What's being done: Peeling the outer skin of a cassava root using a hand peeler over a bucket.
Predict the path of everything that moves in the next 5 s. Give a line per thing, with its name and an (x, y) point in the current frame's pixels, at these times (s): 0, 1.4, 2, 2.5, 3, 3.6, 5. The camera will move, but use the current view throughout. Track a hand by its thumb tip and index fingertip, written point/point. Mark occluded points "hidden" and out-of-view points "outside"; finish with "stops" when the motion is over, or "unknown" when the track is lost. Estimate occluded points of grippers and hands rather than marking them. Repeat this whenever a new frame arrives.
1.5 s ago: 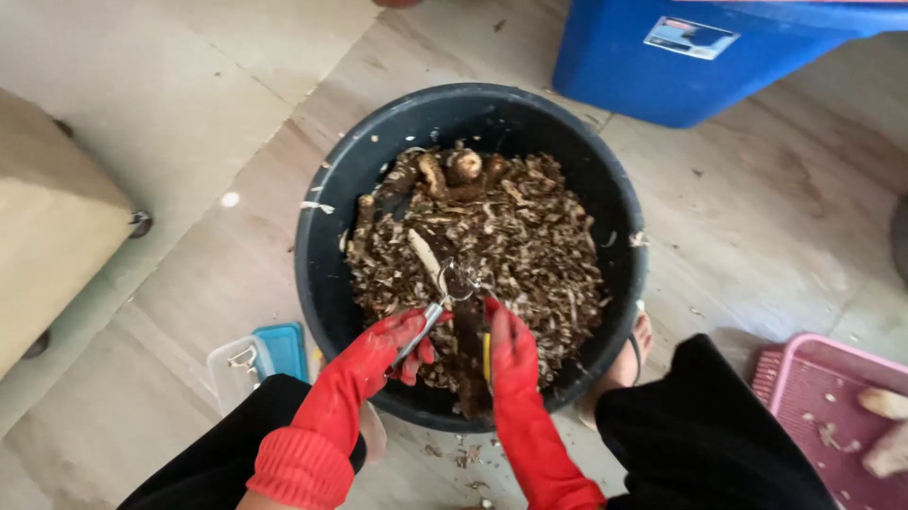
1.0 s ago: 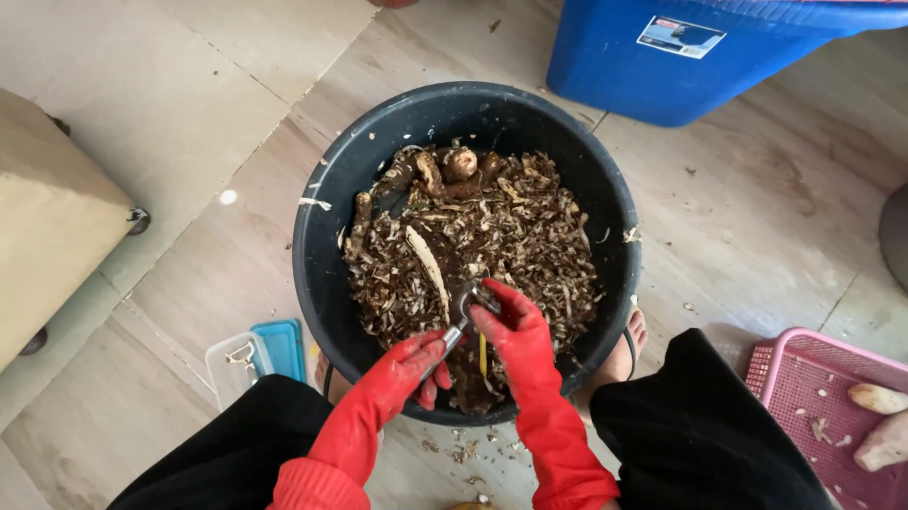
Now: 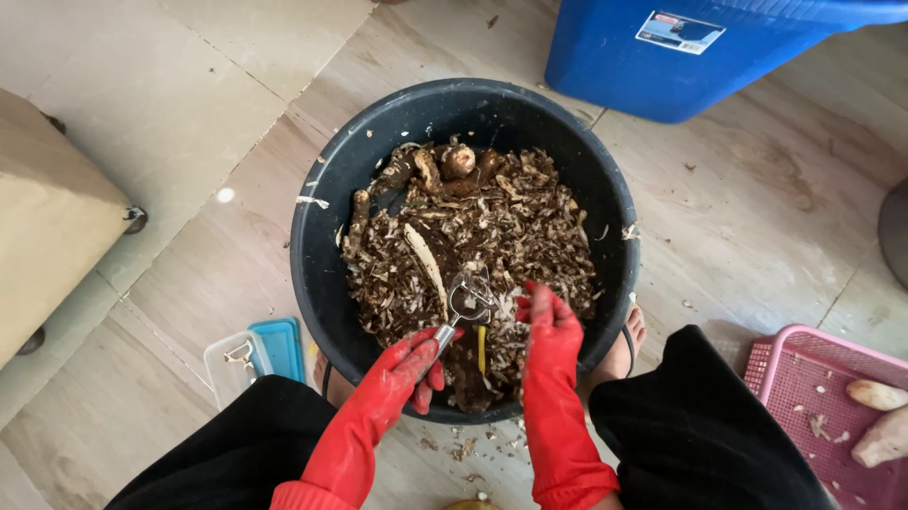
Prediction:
silver Y-shaped peeler: (447, 331) (460, 341) (460, 337) (457, 334) (444, 327) (426, 296) (404, 232)
long cassava root: (453, 313) (453, 313) (453, 313) (453, 313) (453, 313) (453, 313) (444, 291)
left hand: (433, 343)/(457, 332) (448, 355)/(466, 337) (449, 358)/(458, 335) (447, 357)/(452, 326) (433, 349)/(451, 321) (420, 312)/(420, 299) (398, 223)/(389, 253)
right hand: (541, 289)/(529, 286) (481, 302)/(477, 284) (472, 298)/(482, 279) (491, 293)/(484, 283) (527, 284)/(526, 281) (463, 325)/(483, 297) (436, 370)/(448, 350)

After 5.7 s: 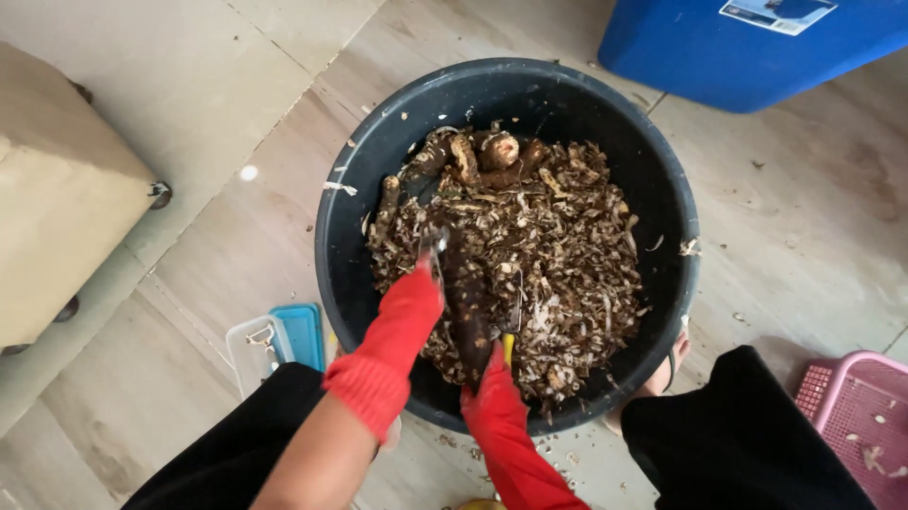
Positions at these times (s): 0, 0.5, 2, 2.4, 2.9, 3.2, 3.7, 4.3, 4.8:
silver Y-shaped peeler: (428, 255) (423, 236) (426, 253) (426, 234) (425, 311) (406, 267) (441, 217) (403, 282) (417, 322)
yellow-handled peeler: (509, 334) (509, 334) (509, 334) (509, 334) (509, 334) (509, 334) (509, 334) (509, 334) (512, 316)
long cassava root: (467, 303) (464, 301) (462, 304) (459, 303) (454, 302) (457, 304) (467, 297) (464, 297) (450, 291)
left hand: (437, 283)/(430, 252) (427, 256)/(423, 234) (426, 296)/(419, 260) (419, 263)/(411, 246) (417, 337)/(417, 307) (380, 305)/(395, 282) (441, 224)/(431, 219) (391, 304)/(393, 305) (504, 324)/(495, 331)
right hand: (466, 390)/(500, 340) (462, 387)/(496, 340) (459, 386)/(496, 338) (459, 387)/(498, 338) (456, 383)/(493, 335) (461, 384)/(488, 334) (463, 371)/(500, 326) (460, 371)/(497, 326) (453, 378)/(482, 329)

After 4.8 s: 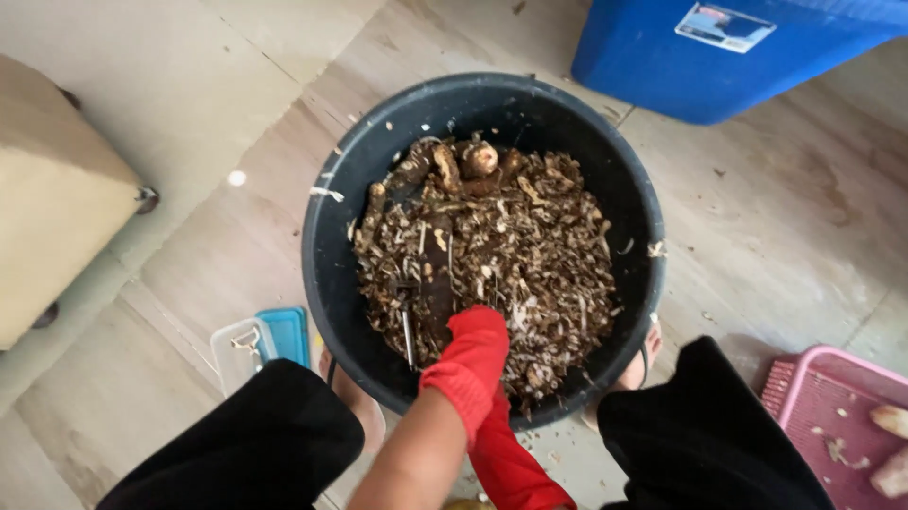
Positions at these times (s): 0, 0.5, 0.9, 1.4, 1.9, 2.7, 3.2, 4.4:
yellow-handled peeler: (496, 318) (500, 299) (471, 293) (431, 251) (418, 246) (429, 230) (429, 244) (435, 286)
long cassava root: (438, 292) (441, 296) (443, 273) (456, 294) stops
left hand: (490, 325)/(482, 332) (497, 304)/(487, 320) (492, 273)/(471, 269) (419, 249)/(420, 252) (428, 248)/(423, 233) (427, 220)/(416, 228) (430, 231)/(418, 242) (433, 272)/(428, 290)
right hand: (442, 376)/(469, 329) (449, 379)/(473, 332) (452, 378)/(475, 333) (459, 365)/(480, 329) stops

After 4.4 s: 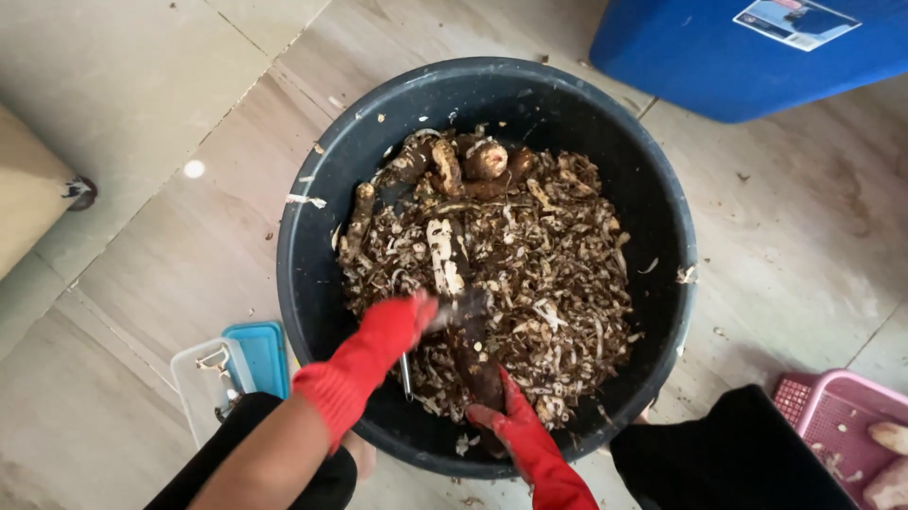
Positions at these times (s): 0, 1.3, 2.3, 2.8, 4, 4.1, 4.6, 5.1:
yellow-handled peeler: (434, 313) (434, 283) (402, 249) (418, 257) (419, 296) (408, 273) (423, 334) (415, 277)
long cassava root: (463, 320) (450, 325) stops
left hand: (433, 299)/(425, 315) (439, 286)/(411, 297) (415, 229)/(384, 247) (425, 247)/(400, 253) (426, 270)/(407, 287) (423, 267)/(398, 281) (441, 325)/(415, 327) (425, 280)/(412, 305)

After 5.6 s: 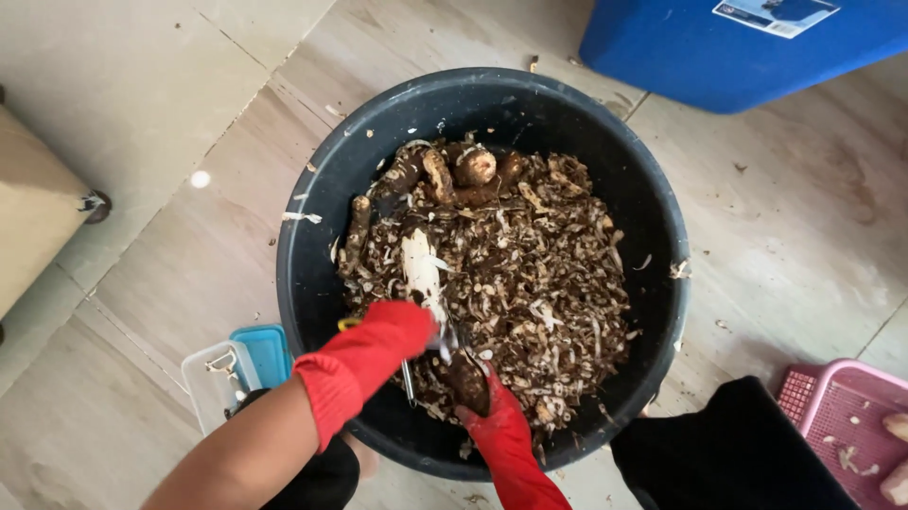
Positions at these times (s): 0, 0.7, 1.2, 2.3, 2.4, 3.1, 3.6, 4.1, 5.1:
yellow-handled peeler: (428, 336) (423, 339) (408, 285) (418, 310) (438, 347) (430, 287) (473, 324) (493, 328) (526, 361)
long cassava root: (437, 320) (444, 316) (447, 318) (451, 331) (456, 330) (471, 330) (503, 317) (521, 305) (530, 298)
left hand: (432, 320)/(412, 329) (442, 319)/(415, 319) (428, 281)/(402, 283) (430, 295)/(413, 317) (446, 328)/(427, 346) (434, 277)/(420, 290) (472, 300)/(460, 326) (495, 308)/(481, 311) (528, 338)/(519, 353)
right hand: (460, 406)/(485, 358) (457, 404)/(471, 366) (459, 401)/(476, 365) (477, 386)/(466, 372) (500, 370)/(467, 372) (515, 363)/(482, 366) (535, 355)/(491, 360) (557, 345)/(526, 344) (578, 345)/(565, 355)

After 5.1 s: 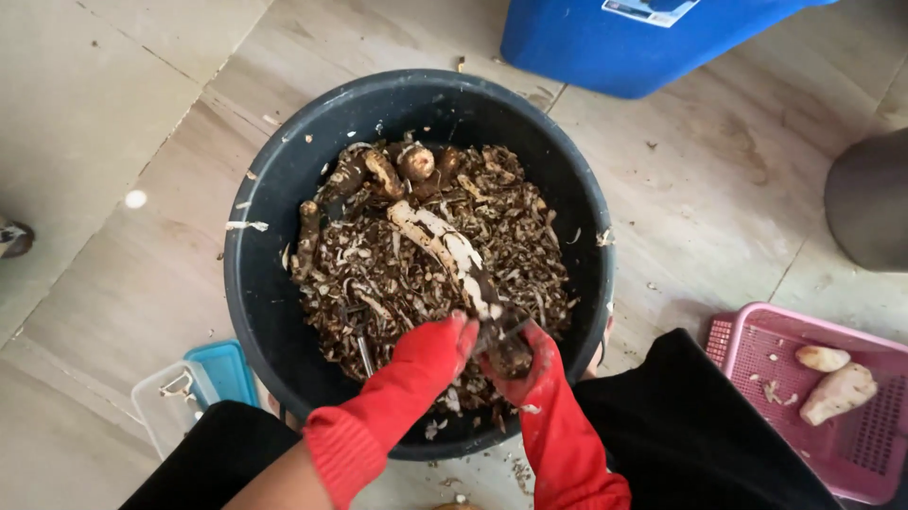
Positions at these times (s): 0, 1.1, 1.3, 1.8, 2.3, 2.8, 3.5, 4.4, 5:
yellow-handled peeler: (474, 340) (444, 269) (440, 265) (456, 344) (429, 314) (400, 295) (417, 330) (420, 359) (375, 282)
long cassava root: (474, 283) (461, 291) (460, 289) (453, 295) (430, 305) (427, 315) (410, 310) stops
left hand: (472, 318)/(468, 335) (445, 259)/(427, 286) (441, 259)/(419, 287) (439, 317)/(418, 335) (415, 296)/(400, 316) (400, 289)/(384, 296) (408, 333)/(401, 337) (417, 331)/(404, 341) (379, 272)/(357, 276)
right hand: (521, 321)/(512, 333) (515, 307)/(469, 314) (521, 298)/(476, 309) (536, 301)/(487, 311) (508, 308)/(470, 304) (515, 330)/(500, 301) (481, 330)/(460, 320) (480, 332)/(468, 322) (482, 324)/(449, 343)

